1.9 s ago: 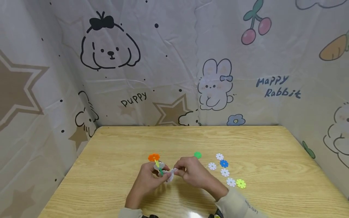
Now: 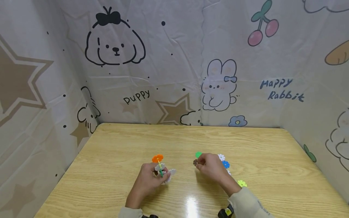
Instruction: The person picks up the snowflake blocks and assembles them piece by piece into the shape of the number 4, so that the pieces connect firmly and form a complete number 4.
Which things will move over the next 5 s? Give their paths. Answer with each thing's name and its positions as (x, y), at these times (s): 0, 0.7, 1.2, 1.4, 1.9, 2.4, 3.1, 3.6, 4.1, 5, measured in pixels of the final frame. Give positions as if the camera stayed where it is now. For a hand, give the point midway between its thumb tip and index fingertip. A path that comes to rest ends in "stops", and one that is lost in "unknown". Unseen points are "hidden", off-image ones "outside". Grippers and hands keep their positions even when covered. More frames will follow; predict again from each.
multicolored snowflake block assembly: (161, 170) (161, 170) (161, 171) (161, 171) (162, 171) (164, 171) (166, 170) (167, 170) (167, 170) (170, 170)
brown snowflake block: (196, 162) (196, 162) (196, 162) (196, 162) (196, 164) (197, 164) (190, 163) (185, 166) (182, 168) (183, 170)
right hand: (195, 163) (196, 163) (197, 164) (197, 162) (196, 164) (199, 165) (191, 163) (186, 166) (183, 167) (184, 170)

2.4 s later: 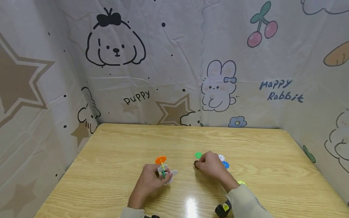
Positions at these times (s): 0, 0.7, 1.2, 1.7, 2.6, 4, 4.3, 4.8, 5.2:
brown snowflake block: (196, 164) (189, 163) (184, 166) (182, 168) (182, 170) (181, 170) (179, 168) stops
right hand: (199, 165) (190, 164) (186, 166) (183, 167) (183, 170) (181, 169) (182, 164) (189, 160) (192, 157)

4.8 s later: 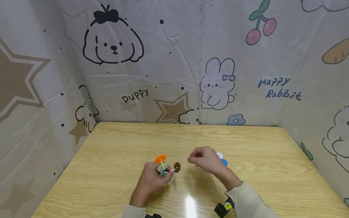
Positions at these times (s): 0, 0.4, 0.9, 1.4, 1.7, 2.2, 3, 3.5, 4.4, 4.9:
green snowflake block: (197, 152) (197, 152) (197, 152) (197, 153) (197, 153) (197, 153) (197, 155) (198, 156) (188, 159) (183, 161)
right hand: (188, 158) (191, 155) (195, 153) (196, 152) (197, 151) (196, 153) (197, 155) (197, 156) (187, 159) (183, 162)

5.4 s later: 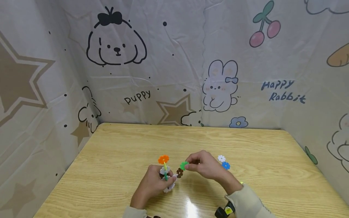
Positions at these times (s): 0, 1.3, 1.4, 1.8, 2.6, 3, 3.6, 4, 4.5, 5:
green snowflake block: (184, 165) (184, 166) (184, 167) (184, 167) (184, 168) (184, 169) (182, 169) (181, 168) (178, 168) (177, 168)
left hand: (174, 176) (175, 176) (175, 177) (174, 177) (177, 173) (178, 169) (179, 170) (178, 169) (177, 168) (175, 168)
right hand: (184, 165) (183, 167) (183, 168) (183, 169) (184, 169) (184, 170) (182, 170) (183, 169) (193, 163) (206, 161)

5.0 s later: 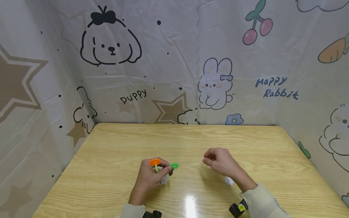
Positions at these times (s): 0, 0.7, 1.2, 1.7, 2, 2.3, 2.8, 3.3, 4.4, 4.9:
multicolored snowflake block assembly: (159, 170) (158, 170) (159, 170) (159, 170) (160, 171) (160, 170) (162, 170) (166, 170) (168, 170) (168, 171)
brown snowflake block: (171, 173) (169, 172) (170, 173) (170, 172) (171, 172) (172, 172) (174, 172) (176, 172) stops
green snowflake block: (174, 166) (173, 166) (173, 166) (173, 166) (174, 167) (175, 166) (176, 166) (180, 166) stops
white snowflake block: hidden (210, 164) (210, 164) (209, 164) (209, 164) (209, 167) (207, 165) (201, 161) (187, 161) (185, 161)
right hand: (202, 158) (208, 162) (208, 164) (208, 164) (209, 164) (209, 165) (207, 163) (202, 161) (188, 161) (186, 162)

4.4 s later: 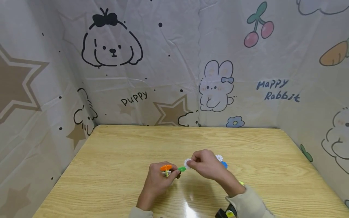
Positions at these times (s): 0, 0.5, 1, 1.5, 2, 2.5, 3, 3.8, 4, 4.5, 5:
green snowflake block: (182, 169) (182, 169) (180, 168) (178, 166) stops
white snowflake block: (188, 163) (186, 163) (185, 164) (183, 162) stops
left hand: (180, 169) (179, 169) (177, 168) stops
right hand: (189, 164) (187, 164) (185, 164) (184, 164) (195, 159) (201, 158) (207, 157) (216, 157) (217, 157) (216, 157) (211, 156)

